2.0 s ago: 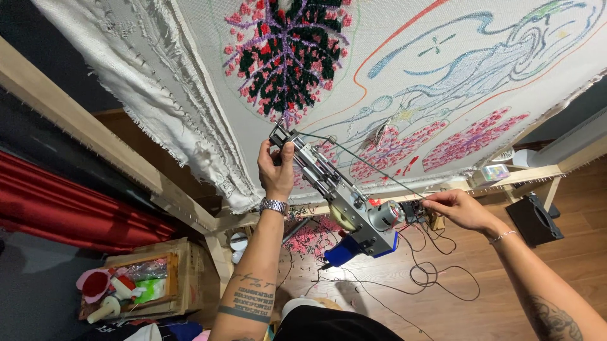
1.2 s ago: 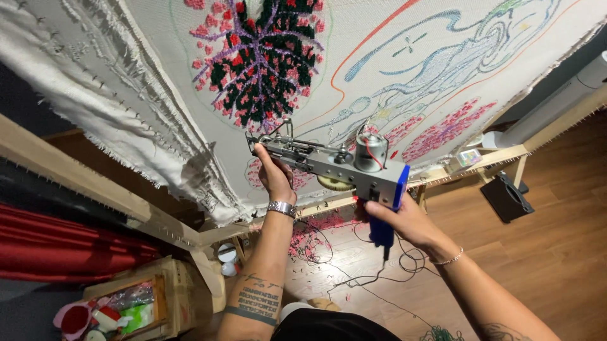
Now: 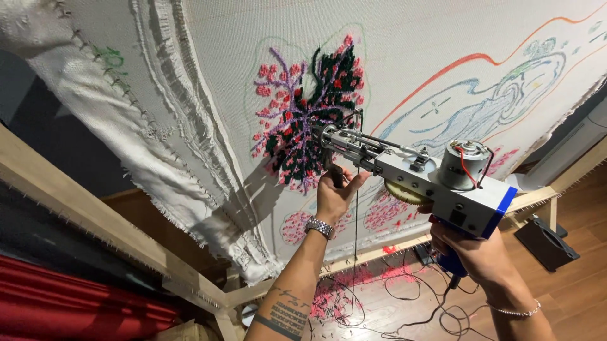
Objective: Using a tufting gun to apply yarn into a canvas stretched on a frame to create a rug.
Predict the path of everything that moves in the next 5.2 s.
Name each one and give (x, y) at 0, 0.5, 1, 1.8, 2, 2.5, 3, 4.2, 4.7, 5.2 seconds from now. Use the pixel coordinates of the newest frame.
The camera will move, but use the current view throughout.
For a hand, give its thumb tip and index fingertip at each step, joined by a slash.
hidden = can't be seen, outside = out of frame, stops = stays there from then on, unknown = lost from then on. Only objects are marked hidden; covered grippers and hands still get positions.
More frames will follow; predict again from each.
silver and blue tufting gun: (419, 176) (397, 169) (384, 163) (336, 161) (352, 160) (348, 166) (360, 160) (402, 175) (390, 170) (368, 161)
dark green yarn strand: (357, 213) (337, 210) (331, 207) (320, 211) (322, 205) (327, 210) (332, 211) (346, 217) (343, 216) (337, 213)
left hand: (364, 176)/(352, 180) (344, 164)/(333, 174) (332, 157)/(322, 167) (306, 153)/(301, 165) (308, 147)/(294, 154) (305, 150)/(296, 143) (316, 151)/(304, 153) (347, 165)/(351, 169) (349, 170)/(352, 175) (337, 162)/(334, 166)
right hand: (434, 227)/(430, 214) (412, 221)/(406, 205) (398, 212)/(394, 198) (354, 212)/(356, 204) (352, 211)/(347, 200) (352, 215)/(348, 203) (366, 214)/(363, 199) (417, 230)/(414, 214) (407, 224)/(403, 207) (386, 215)/(382, 198)

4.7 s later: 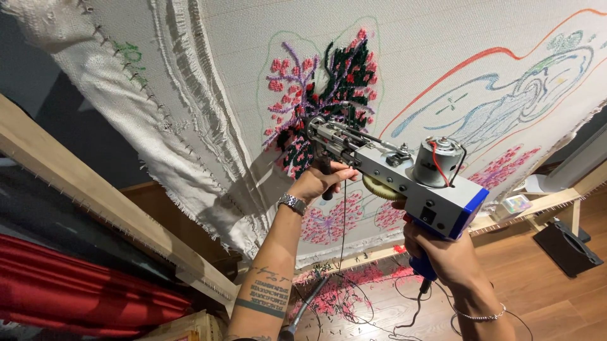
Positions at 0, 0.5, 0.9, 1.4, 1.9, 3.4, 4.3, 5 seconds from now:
silver and blue tufting gun: (395, 174) (372, 164) (347, 165) (352, 166) (368, 163) (401, 173) (359, 164) (372, 156)
dark green yarn strand: (344, 218) (339, 215) (325, 211) (330, 214) (334, 209) (342, 214) (324, 205) (337, 197)
left hand: (353, 172)/(356, 177) (342, 163)/(339, 167) (320, 158)/(319, 160) (321, 154)/(316, 158) (330, 153)/(326, 152) (347, 165)/(352, 166) (323, 156)/(317, 159) (332, 152)/(330, 153)
right hand: (408, 231)/(404, 213) (387, 220)/(384, 203) (361, 224)/(363, 201) (362, 218)/(360, 206) (380, 215)/(383, 210) (416, 226)/(412, 212) (373, 211)/(375, 196) (388, 206)/(394, 199)

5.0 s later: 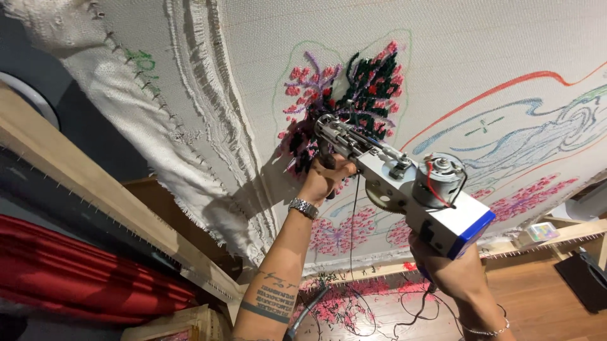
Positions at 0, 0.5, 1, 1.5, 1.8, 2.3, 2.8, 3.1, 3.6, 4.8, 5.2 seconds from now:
silver and blue tufting gun: (396, 178) (441, 197) (461, 210) (484, 222) (478, 219) (471, 215) (440, 202) (432, 195) (425, 191) (429, 195) (431, 196)
dark green yarn strand: (354, 218) (359, 237) (381, 233) (401, 238) (392, 238) (394, 235) (368, 241) stops
left hand: (352, 167)/(350, 168) (373, 181)/(376, 183) (365, 197)/(364, 178) (316, 127)/(312, 123) (308, 133)/(306, 131) (323, 134)/(320, 108) (370, 189)/(367, 168) (372, 182)/(372, 177) (375, 178)/(371, 176) (369, 185)/(368, 176) (369, 183)/(369, 174)
right hand: (411, 238)/(418, 230) (458, 268)/(461, 251) (476, 283)/(481, 267) (492, 294)/(495, 273) (488, 292)/(492, 273) (485, 292)/(491, 273) (453, 276)/(449, 249) (443, 265)/(442, 245) (434, 262)/(433, 243) (439, 267)/(437, 249) (441, 267)/(435, 246)

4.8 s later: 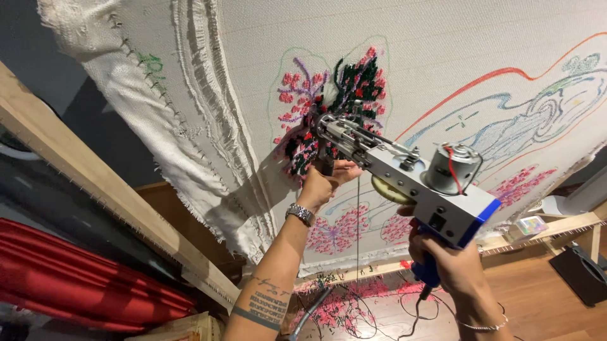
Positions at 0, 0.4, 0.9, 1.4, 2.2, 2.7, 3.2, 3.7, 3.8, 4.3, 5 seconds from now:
silver and blue tufting gun: (406, 178) (408, 178) (394, 173) (368, 168) (376, 170) (380, 170) (381, 168) (382, 165) (381, 166) (388, 163) (411, 161)
dark green yarn strand: (358, 220) (357, 220) (352, 218) (343, 214) (349, 212) (354, 211) (359, 216) (362, 218) (363, 218) (377, 228) (373, 212)
left hand: (355, 175)/(354, 167) (354, 173)/(355, 165) (349, 165)/(348, 161) (334, 157)/(334, 157) (334, 156)/(329, 156) (337, 153)/(332, 153) (339, 152)/(340, 142) (339, 150)/(333, 144) (339, 150)/(335, 142) (344, 142)/(342, 137) (360, 158)/(366, 150)
right hand: (416, 238)/(414, 223) (417, 237)/(412, 221) (402, 230)/(398, 214) (378, 227)/(387, 204) (381, 225)/(377, 207) (384, 225)/(382, 209) (386, 223)/(382, 211) (386, 223)/(382, 203) (386, 222)/(382, 206) (391, 221)/(386, 205) (425, 231)/(416, 198)

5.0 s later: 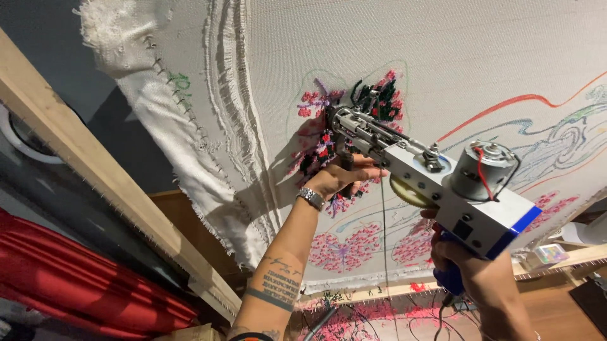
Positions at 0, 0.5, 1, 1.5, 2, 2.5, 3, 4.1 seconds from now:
silver and blue tufting gun: (425, 178) (393, 170) (406, 172) (445, 191) (448, 206) (425, 203) (399, 193) (379, 192)
dark green yarn strand: (384, 227) (372, 233) (380, 232) (378, 241) (383, 251) (371, 250) stops
left hand: (373, 173)/(378, 166) (359, 150)/(359, 156) (362, 161)/(355, 161) (382, 184)/(387, 184) (383, 203)/(387, 205) (372, 209)/(374, 211) (364, 190)/(368, 192) (344, 173)/(329, 190)
right hand: (438, 250)/(429, 216) (408, 226)/(405, 210) (421, 238)/(427, 234) (466, 267)/(463, 236) (467, 280)/(464, 248) (439, 273)/(433, 245) (415, 259)/(410, 235) (378, 252)/(376, 235)

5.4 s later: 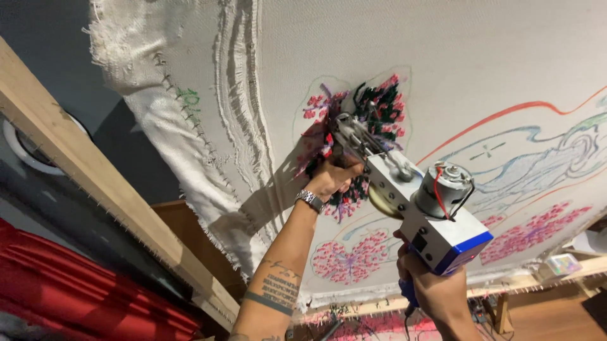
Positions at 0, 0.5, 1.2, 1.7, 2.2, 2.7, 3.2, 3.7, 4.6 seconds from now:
silver and blue tufting gun: (402, 189) (432, 191) (478, 210) (452, 208) (430, 194) (395, 190) (407, 189) (432, 200) (465, 214)
dark green yarn strand: (398, 275) (396, 239) (396, 250) (396, 255) (386, 246) (384, 252) (394, 250) stops
left hand: (363, 167)/(346, 178) (379, 180)/(377, 178) (402, 197)/(412, 197) (393, 201)/(401, 200) (387, 190)/(392, 193) (360, 170)/(356, 185) (367, 167)/(365, 167) (377, 178)/(379, 182) (403, 197)/(407, 199)
right hand: (404, 257)/(402, 236) (441, 265)/(437, 234) (495, 291)/(480, 252) (467, 280)/(458, 255) (443, 262)/(437, 241) (407, 256)/(415, 235) (410, 251)/(406, 238) (438, 262)/(433, 238) (480, 291)/(467, 254)

